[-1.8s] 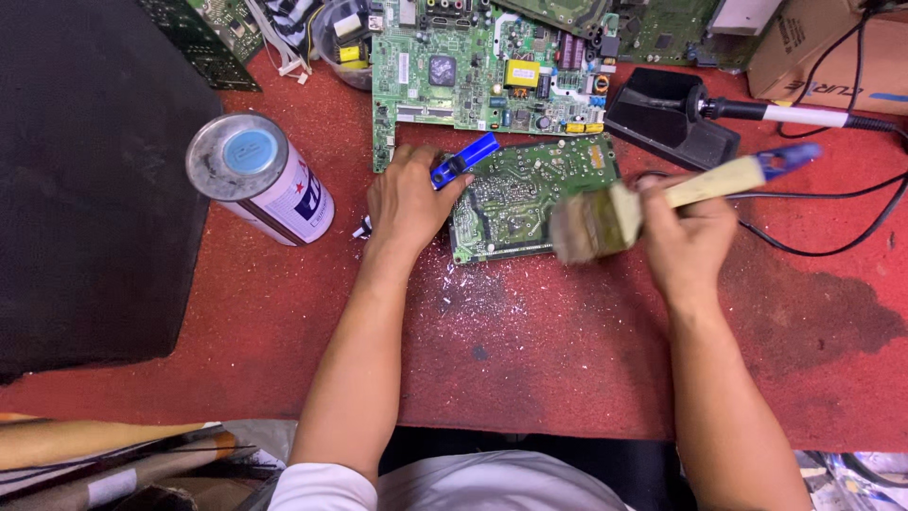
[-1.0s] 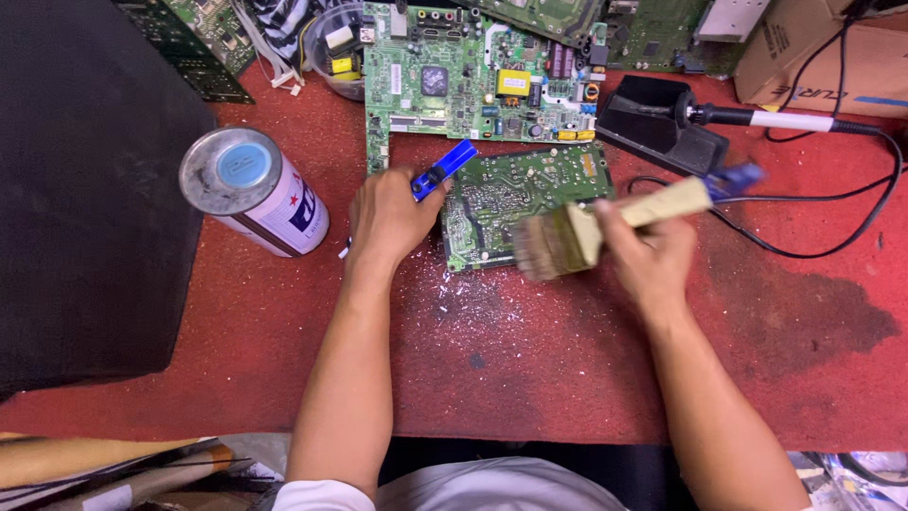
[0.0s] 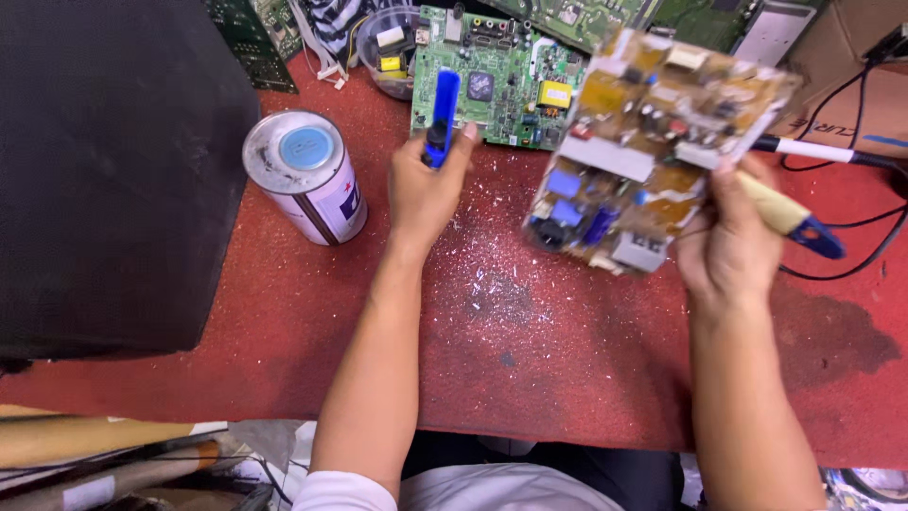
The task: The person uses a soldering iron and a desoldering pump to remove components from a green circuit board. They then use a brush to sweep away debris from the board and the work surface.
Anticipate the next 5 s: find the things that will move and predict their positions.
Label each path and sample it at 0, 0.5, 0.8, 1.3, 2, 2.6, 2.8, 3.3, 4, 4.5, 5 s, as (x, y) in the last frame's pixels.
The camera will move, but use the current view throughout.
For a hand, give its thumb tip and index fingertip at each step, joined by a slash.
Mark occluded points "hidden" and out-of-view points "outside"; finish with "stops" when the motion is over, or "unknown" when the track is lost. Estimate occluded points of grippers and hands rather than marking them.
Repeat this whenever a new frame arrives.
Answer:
green and brown circuit board: (655, 149) (580, 193) (566, 198) (565, 200) (562, 199) (578, 191) (581, 192) (573, 203) (606, 180) (573, 217) (575, 237)
paintbrush with cream and blue handle: (752, 192) (682, 211) (669, 213) (666, 215) (660, 216) (668, 213) (670, 213) (664, 215) (693, 217) (545, 250) (641, 199)
blue desoldering pump: (438, 135) (467, 148) (449, 147) (452, 146) (442, 143) (443, 147) (441, 148) (450, 154) (451, 158) (449, 149) (479, 222)
left hand: (472, 130)/(470, 153) (504, 142)/(504, 129) (507, 145)/(494, 135) (495, 137)/(487, 140) (477, 129)/(484, 132) (486, 137)/(497, 128) (487, 138)/(498, 129) (515, 151)/(492, 139) (485, 131)/(487, 129) (463, 147)/(455, 146) (493, 283)/(470, 156)
right hand: (716, 168)/(736, 159) (647, 188)/(650, 176) (634, 191)/(634, 181) (633, 192)/(631, 183) (627, 194)/(625, 185) (635, 190)/(634, 180) (637, 189)/(637, 180) (630, 196)/(629, 188) (664, 190)/(681, 184) (530, 276)/(528, 253) (633, 191)/(627, 184)

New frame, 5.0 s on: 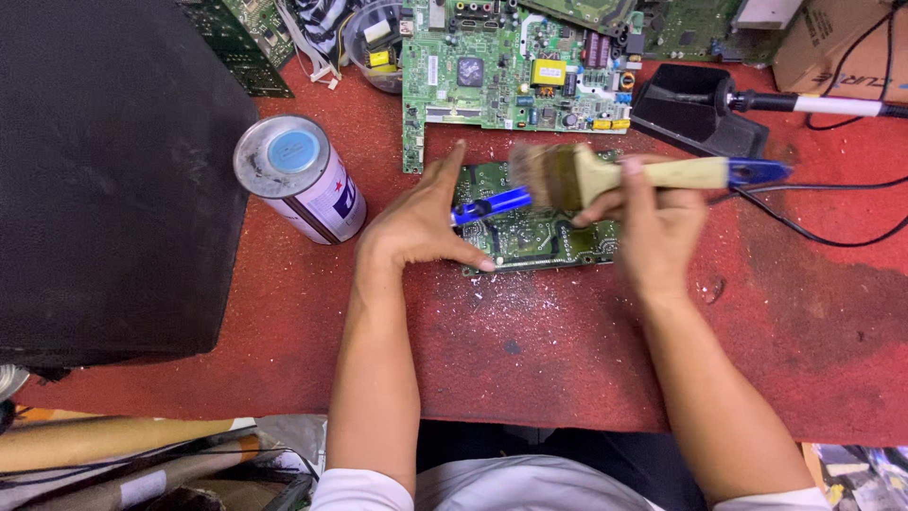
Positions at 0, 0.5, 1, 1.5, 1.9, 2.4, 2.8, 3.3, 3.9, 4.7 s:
green and brown circuit board: (539, 221) (554, 206) stops
paintbrush with cream and blue handle: (638, 175) (647, 192) (624, 187) (608, 190) (693, 169) (689, 166) (711, 162) (689, 166) (572, 236) (695, 200)
blue desoldering pump: (471, 212) (444, 186) (444, 178) stops
left hand: (488, 272)/(459, 145) (467, 205)/(442, 160) (456, 198)/(450, 164) (453, 198)/(451, 165) (459, 199)/(450, 176) stops
right hand: (629, 167)/(623, 159) (624, 180)/(620, 184) (605, 176)/(611, 176) (580, 184)/(589, 182) (671, 156)/(675, 162) (667, 157)/(673, 157) (688, 156)/(697, 153) (664, 165)/(664, 174) (559, 243)/(558, 233) (666, 199)/(662, 198)

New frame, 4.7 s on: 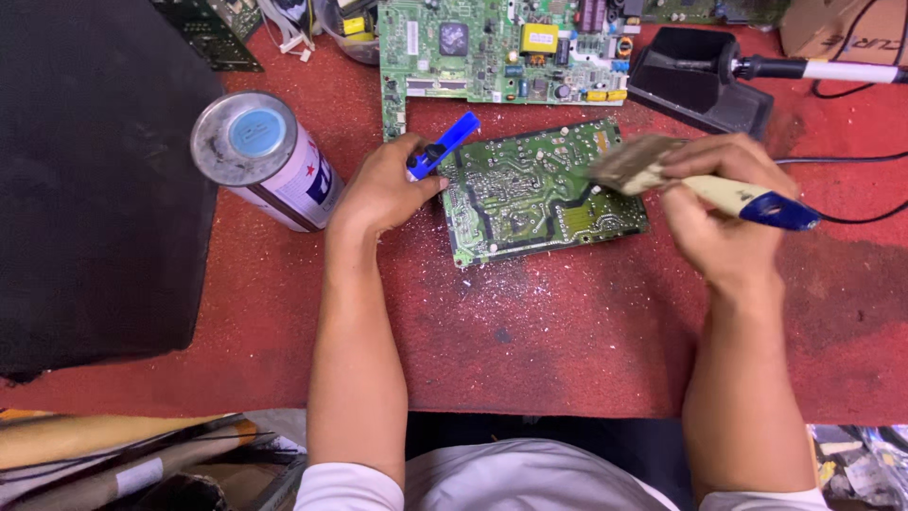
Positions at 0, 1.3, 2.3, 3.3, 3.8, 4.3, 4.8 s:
paintbrush with cream and blue handle: (695, 185) (568, 193) (593, 166) (665, 156) (681, 154) (668, 156) (677, 175)
right hand: (664, 183)/(659, 182) (556, 203)/(555, 188) (574, 178)/(575, 160) (652, 153)/(654, 150) (665, 146)/(665, 143) (656, 149)/(654, 146) (659, 173)/(660, 174)

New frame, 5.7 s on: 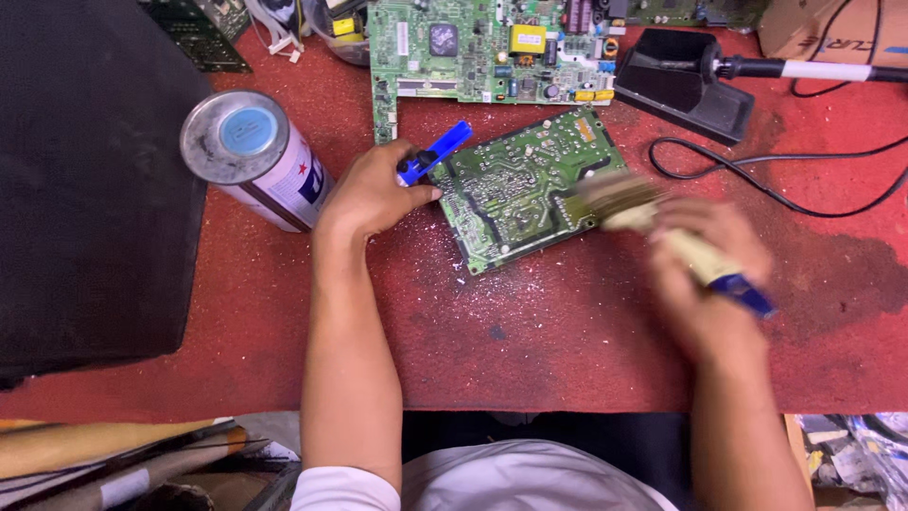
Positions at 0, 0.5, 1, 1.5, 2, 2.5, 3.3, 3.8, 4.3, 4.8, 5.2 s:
paintbrush with cream and blue handle: (667, 237) (666, 247) (635, 239) (610, 229) (583, 215) (530, 216) (506, 217) (575, 245) (638, 227) (634, 289) (649, 278)
blue desoldering pump: (417, 166) (420, 165) (395, 117) (381, 118) (394, 112) (374, 105) (373, 108) (356, 116) (401, 130) (424, 127) (436, 122)
left hand: (436, 194)/(418, 176) (439, 194)/(421, 167) (416, 130)/(423, 125) (435, 126)/(441, 122) (438, 111)/(443, 129) (412, 91)/(419, 115) (409, 85)/(419, 103) (358, 93)/(416, 98) (375, 104)/(446, 108) (424, 122)/(476, 123) (447, 129)/(490, 129)
right hand: (659, 235)/(652, 232) (655, 238)/(649, 235) (618, 237)/(614, 233) (592, 229)/(588, 219) (570, 222)/(566, 210) (519, 229)/(514, 210) (493, 228)/(489, 207) (561, 255)/(558, 235) (623, 232)/(621, 219) (623, 284)/(621, 267) (632, 281)/(631, 262)

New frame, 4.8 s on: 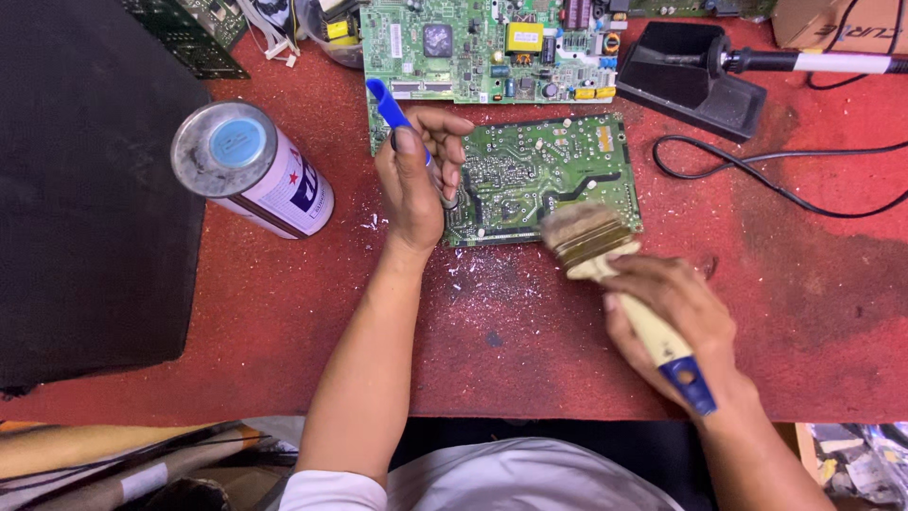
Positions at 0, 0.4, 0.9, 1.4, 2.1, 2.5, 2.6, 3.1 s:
paintbrush with cream and blue handle: (629, 299) (647, 286) (623, 294) (613, 289) (600, 276) (549, 268) (547, 229) (535, 51)
blue desoldering pump: (407, 138) (419, 133) (424, 131) (417, 126) (413, 128) (386, 120) (354, 125) (366, 115)
left hand: (404, 134)/(464, 131) (428, 141)/(477, 137) (408, 127)/(450, 108) (405, 111)/(443, 108) (392, 120)/(433, 100) (369, 118)/(390, 86) (334, 121)/(353, 85) (351, 113)/(367, 84)
right hand: (618, 293)/(616, 276) (629, 289)/(628, 269) (608, 300)/(608, 279) (598, 294)/(599, 270) (588, 282)/(585, 260) (534, 272)/(532, 247) (534, 240)/(530, 209) (520, 47)/(522, 61)

